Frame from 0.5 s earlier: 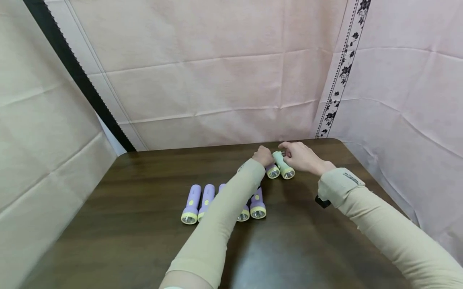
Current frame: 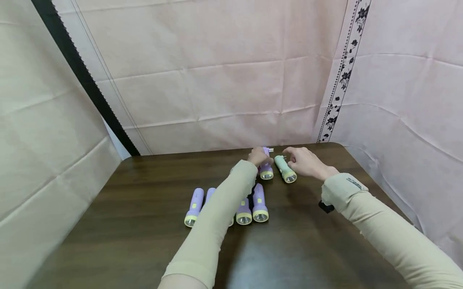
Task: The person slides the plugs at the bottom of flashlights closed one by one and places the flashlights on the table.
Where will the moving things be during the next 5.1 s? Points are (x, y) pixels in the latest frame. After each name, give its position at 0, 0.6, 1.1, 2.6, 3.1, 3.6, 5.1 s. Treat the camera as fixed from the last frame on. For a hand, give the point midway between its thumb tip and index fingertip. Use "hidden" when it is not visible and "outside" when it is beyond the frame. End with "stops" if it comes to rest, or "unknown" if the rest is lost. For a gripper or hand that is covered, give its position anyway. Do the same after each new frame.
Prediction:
purple flashlight with yellow rim: (266, 164) (252, 157) (253, 158) (272, 191) (275, 205) stops
mint green flashlight: (285, 169) (285, 169) (285, 169) (285, 169) (285, 169) (285, 169) (284, 156)
left hand: (265, 160) (254, 153) (255, 156) (277, 177) (279, 190) (287, 183) (284, 155)
right hand: (285, 157) (274, 152) (269, 153) (272, 146) (275, 149) (282, 153) (309, 149)

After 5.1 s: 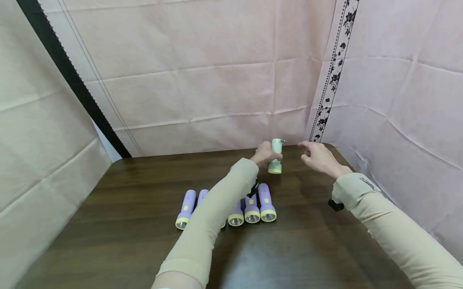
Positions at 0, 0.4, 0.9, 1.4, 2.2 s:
mint green flashlight: (276, 157) (269, 157) (268, 159) (269, 160) (277, 183)
left hand: (275, 156) (269, 154) (270, 157) (271, 157) (282, 169)
right hand: (300, 150) (293, 149) (282, 153) (279, 153) (285, 146)

